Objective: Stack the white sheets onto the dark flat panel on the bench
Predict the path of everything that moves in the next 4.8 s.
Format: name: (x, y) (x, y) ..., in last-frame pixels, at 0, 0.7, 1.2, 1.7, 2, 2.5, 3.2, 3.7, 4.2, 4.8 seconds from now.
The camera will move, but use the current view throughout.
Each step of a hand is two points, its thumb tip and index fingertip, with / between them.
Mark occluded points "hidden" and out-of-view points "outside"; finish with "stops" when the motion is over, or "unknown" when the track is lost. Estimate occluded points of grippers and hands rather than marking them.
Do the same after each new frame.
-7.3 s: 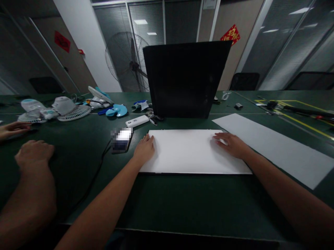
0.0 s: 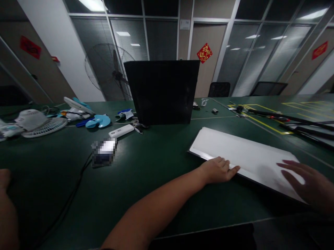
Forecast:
dark flat panel: (245, 178) (236, 168) (239, 165) (204, 170) (176, 161) (175, 153) (175, 169) stops
translucent white sheet: (244, 157) (245, 150) (246, 143) (247, 137) (249, 139) (252, 139) (192, 143) (171, 150) stops
left hand: (229, 171)/(238, 168) (227, 167)/(230, 164) (225, 170)/(232, 165) (185, 193)/(195, 183) (170, 190)/(179, 176) (163, 183)/(169, 162) (160, 169)/(161, 164) (161, 170)/(159, 166) (157, 164)/(151, 150) (155, 162)/(150, 149)
right hand: (284, 174)/(273, 165) (237, 159)/(229, 151) unknown

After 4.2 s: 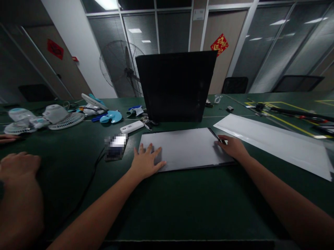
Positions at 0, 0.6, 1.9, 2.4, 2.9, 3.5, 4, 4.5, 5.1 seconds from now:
translucent white sheet: (270, 141) (270, 141) (271, 143) (264, 148) (201, 153) (187, 152) (185, 150) stops
translucent white sheet: hidden hidden (269, 140) (269, 140) (269, 140) (269, 140) (269, 140) (272, 144) (281, 158)
left hand: (166, 162)/(161, 147) (164, 160)/(160, 146) (162, 157)/(159, 146) (161, 156)/(159, 146) (162, 154)/(156, 144) (155, 153)/(155, 143) (155, 154)/(152, 145) stops
right hand: (216, 141)/(218, 137) (218, 141)/(216, 137) (233, 139)/(236, 138) (226, 135)/(225, 133) (193, 178)/(184, 169) (209, 147)/(207, 145) (218, 140)/(217, 133) (232, 138)/(241, 138) (231, 138)/(237, 140)

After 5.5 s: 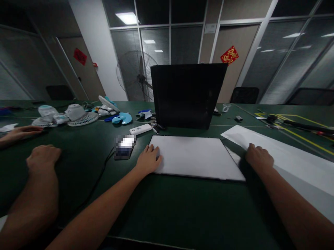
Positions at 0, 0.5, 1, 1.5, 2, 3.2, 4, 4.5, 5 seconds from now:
translucent white sheet: (282, 177) (241, 161) (203, 155) (191, 156) (190, 156) (190, 156) (190, 156) hidden hidden
glossy white sheet: (282, 153) (282, 153) (282, 153) (282, 153) (282, 153) (280, 161) (200, 152) (193, 155) (188, 155)
right hand: (251, 150)/(250, 149) (216, 156)/(213, 154) (203, 171)/(195, 162) (219, 154)/(217, 154) (242, 148)/(248, 145) (242, 147)/(250, 145) (202, 168)/(199, 158) (229, 150)/(239, 147) (224, 150)/(226, 147)

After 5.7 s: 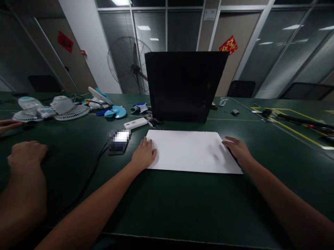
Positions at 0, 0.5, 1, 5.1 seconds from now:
glossy white sheet: (187, 151) (192, 146) (189, 148) (273, 167)
left hand: (155, 149)/(150, 141) (155, 148)/(151, 141) (154, 149)/(150, 141) (232, 175)/(245, 176)
right hand: (223, 142)/(224, 138) (232, 140)/(232, 130) (228, 142)/(223, 138) (300, 181)/(294, 174)

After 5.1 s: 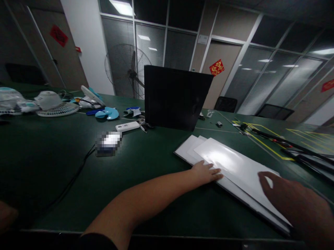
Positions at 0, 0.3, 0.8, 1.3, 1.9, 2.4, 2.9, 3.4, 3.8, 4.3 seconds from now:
dark flat panel: (227, 190) (220, 181) (192, 155) (224, 173) (194, 178) (170, 162) (172, 155) stops
translucent white sheet: (199, 144) (202, 142) (200, 141) (215, 141) (214, 139) hidden hidden hidden (238, 154) (238, 154)
glossy white sheet: (243, 171) (252, 177) (251, 172) (264, 170) (266, 163) (258, 162) (256, 167) (256, 167) (224, 144) (179, 154)
left hand: (211, 177)/(222, 179) (213, 172)/(212, 173) (213, 172)/(219, 168) (208, 169)/(211, 165) (165, 192)/(176, 182) (156, 183)/(165, 174) (157, 162)/(162, 152) (149, 149)/(150, 145) (144, 148)/(144, 140) (146, 146)/(145, 142)
right hand: (259, 181)/(257, 177) (226, 175)/(222, 167) (224, 170)/(223, 161) (231, 161)/(234, 156) (235, 157)/(237, 155) (237, 158)/(236, 154) (219, 146)/(226, 148) (226, 146)/(228, 148) (218, 143)/(221, 144) (155, 175)/(152, 168)

